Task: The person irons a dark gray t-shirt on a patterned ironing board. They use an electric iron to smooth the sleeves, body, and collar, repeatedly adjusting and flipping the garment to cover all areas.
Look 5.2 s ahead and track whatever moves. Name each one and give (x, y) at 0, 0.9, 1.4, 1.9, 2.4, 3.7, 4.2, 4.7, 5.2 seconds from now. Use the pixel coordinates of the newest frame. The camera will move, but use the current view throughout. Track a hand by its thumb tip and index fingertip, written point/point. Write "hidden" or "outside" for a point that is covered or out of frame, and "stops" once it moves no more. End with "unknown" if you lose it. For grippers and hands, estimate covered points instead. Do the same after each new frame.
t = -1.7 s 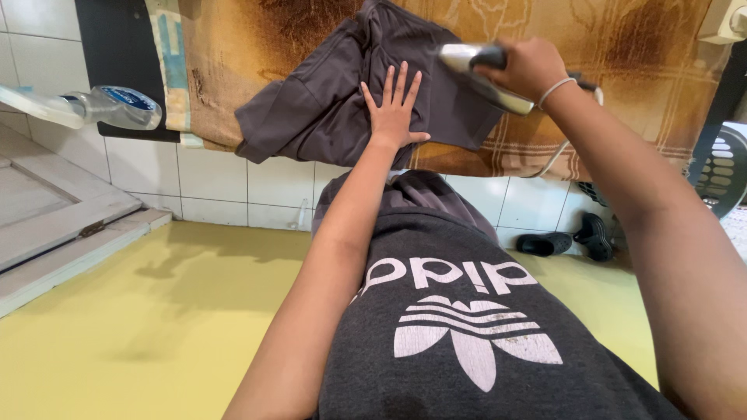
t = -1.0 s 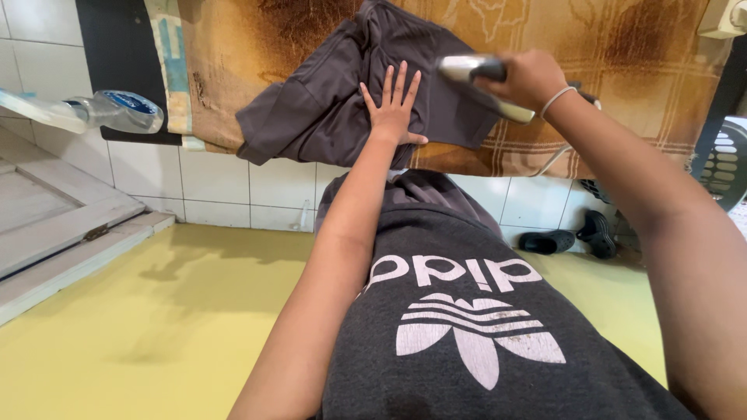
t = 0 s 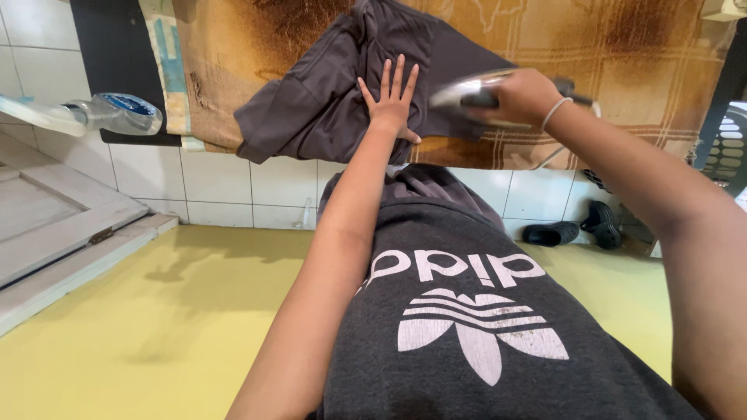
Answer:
electric iron: (493, 98) (502, 82) (469, 61) (452, 130) (457, 72) (529, 120) (660, 115) (661, 103) (661, 103)
right hand: (471, 115)/(487, 101) (479, 86)/(499, 70) (462, 23)/(486, 25) (446, 117)/(468, 114) (456, 41)/(470, 47) (548, 88)/(564, 94) (690, 83)/(726, 84) (546, 39)/(562, 14) (439, 39)/(448, 26)

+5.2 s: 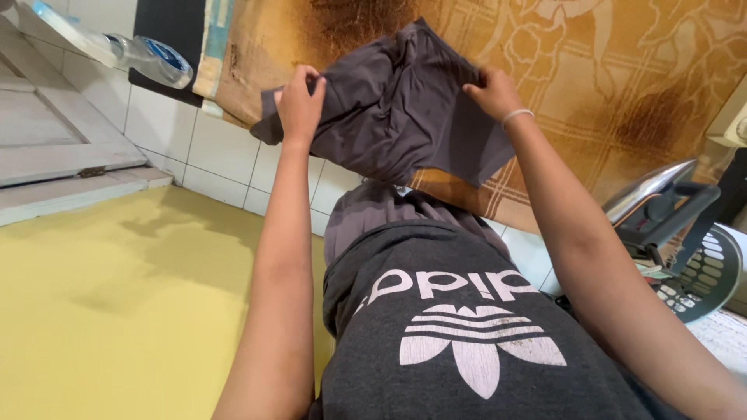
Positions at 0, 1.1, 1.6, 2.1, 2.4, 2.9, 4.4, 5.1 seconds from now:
dark gray t-shirt: (391, 107) (646, 143) outside (537, 72) (522, 89) (500, 71) (487, 68) (490, 71)
right hand: (464, 87)/(476, 78) outside outside (409, 159)/(417, 151) (383, 144)/(389, 131) (350, 113)/(353, 89) (334, 123)/(339, 86) (350, 152)/(335, 131)

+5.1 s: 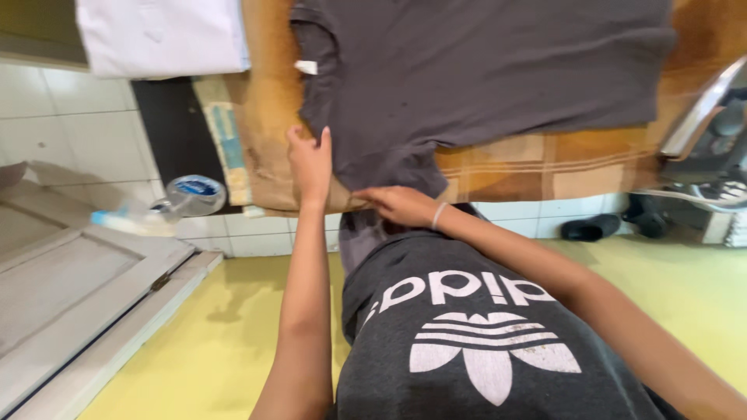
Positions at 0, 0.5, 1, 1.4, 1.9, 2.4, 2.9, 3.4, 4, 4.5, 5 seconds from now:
dark gray t-shirt: (479, 64) (466, 64) (469, 77) (474, 99) (472, 105) (478, 111) (472, 113) (461, 116) (453, 89) (464, 74) (470, 61)
left hand: (327, 133)/(302, 129) (356, 160)/(332, 150) (411, 157)/(420, 150) (394, 183)/(402, 179) (394, 181)/(397, 183) (364, 184)/(357, 180) (316, 176)/(314, 177) (313, 196)/(312, 201) (300, 189)/(298, 194) (335, 48)/(314, 27) outside
right hand: (379, 204)/(357, 190) (613, 124)/(618, 119) (631, 106)/(645, 107) (637, 135)/(663, 121) (636, 157)/(652, 146) (626, 172)/(633, 160) (593, 180)/(589, 173) (603, 182)/(595, 171) (591, 177)/(583, 171) (614, 52)/(617, 43) outside

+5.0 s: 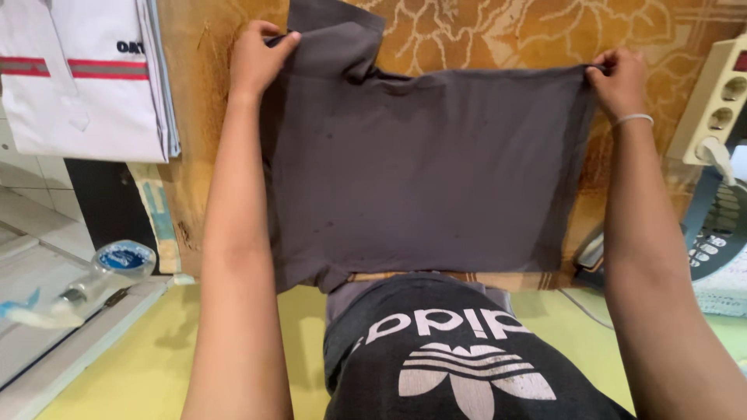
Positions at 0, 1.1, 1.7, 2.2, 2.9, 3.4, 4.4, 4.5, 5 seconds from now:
dark gray t-shirt: (420, 169) (408, 157) (406, 160) (406, 162) (409, 158) (399, 161) stops
electric iron: (593, 254) (593, 254) (593, 254) (593, 254) (593, 254) (593, 254) (593, 254) (593, 254) (625, 235)
left hand: (292, 40)/(274, 34) (351, 38)/(337, 33) (287, 0)/outside outside (341, 40)/(338, 32) (346, 196)/(344, 182) (323, 306)/(329, 303) (322, 310)/(328, 307) (337, 315)/(339, 306)
right hand: (594, 71)/(603, 65) (608, 57)/(614, 50) (606, 46)/(610, 48) (608, 49)/(611, 50) (617, 58)/(633, 51) (528, 170)/(544, 144) (533, 279)/(523, 257) (535, 280)/(525, 258) (625, 265)/(656, 250)

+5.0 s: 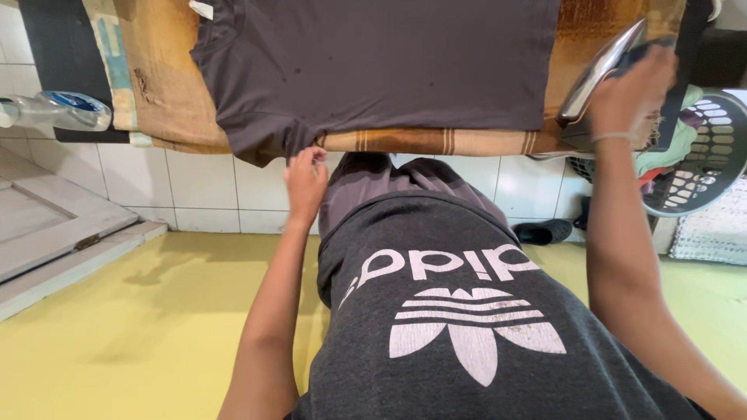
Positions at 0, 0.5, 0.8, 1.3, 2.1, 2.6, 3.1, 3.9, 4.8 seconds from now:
electric iron: (613, 87) (600, 57) (526, 38) (505, 121) (508, 100) (488, 94) (476, 92) (429, 113) (374, 121)
left hand: (321, 165)/(323, 154) (344, 147)/(349, 142) (354, 139)/(355, 134) (373, 127)/(379, 129) (381, 127)/(385, 133) (383, 132)/(385, 129) (382, 129)/(382, 126) (317, 134)/(330, 135) (310, 138)/(315, 137)
right hand: (614, 87)/(643, 58) (619, 31)/(637, 21) (517, 29)/(541, 15) (484, 144)/(505, 128) (490, 99)/(510, 96) (471, 87)/(490, 86) (459, 87)/(475, 85) (414, 116)/(426, 112) (351, 124)/(363, 110)

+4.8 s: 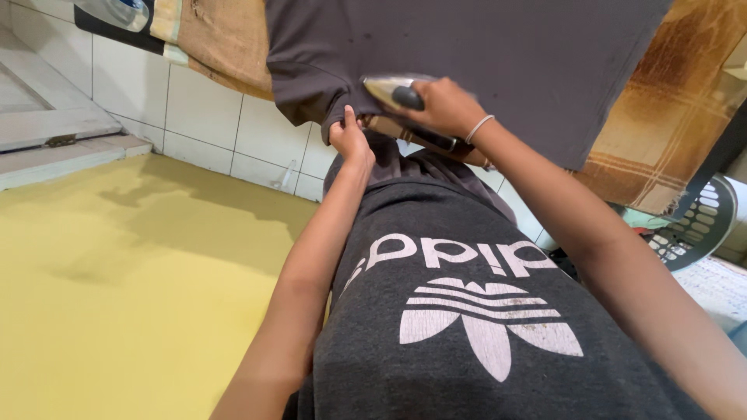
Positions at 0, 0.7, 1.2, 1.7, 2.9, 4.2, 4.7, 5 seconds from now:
electric iron: (414, 107) (386, 80) (374, 83) (458, 72) (549, 81) outside (352, 45) (333, 22)
left hand: (346, 106)/(351, 106) (344, 107)/(346, 109) (344, 110)/(343, 108) (392, 100)/(371, 76) (370, 91)/(359, 69) outside outside (282, 2)/(274, 6)
right hand: (404, 105)/(419, 94) (376, 71)/(388, 64) (359, 78)/(375, 75) (465, 66)/(474, 65) (558, 67)/(566, 71) outside (343, 41)/(357, 33) (325, 22)/(341, 11)

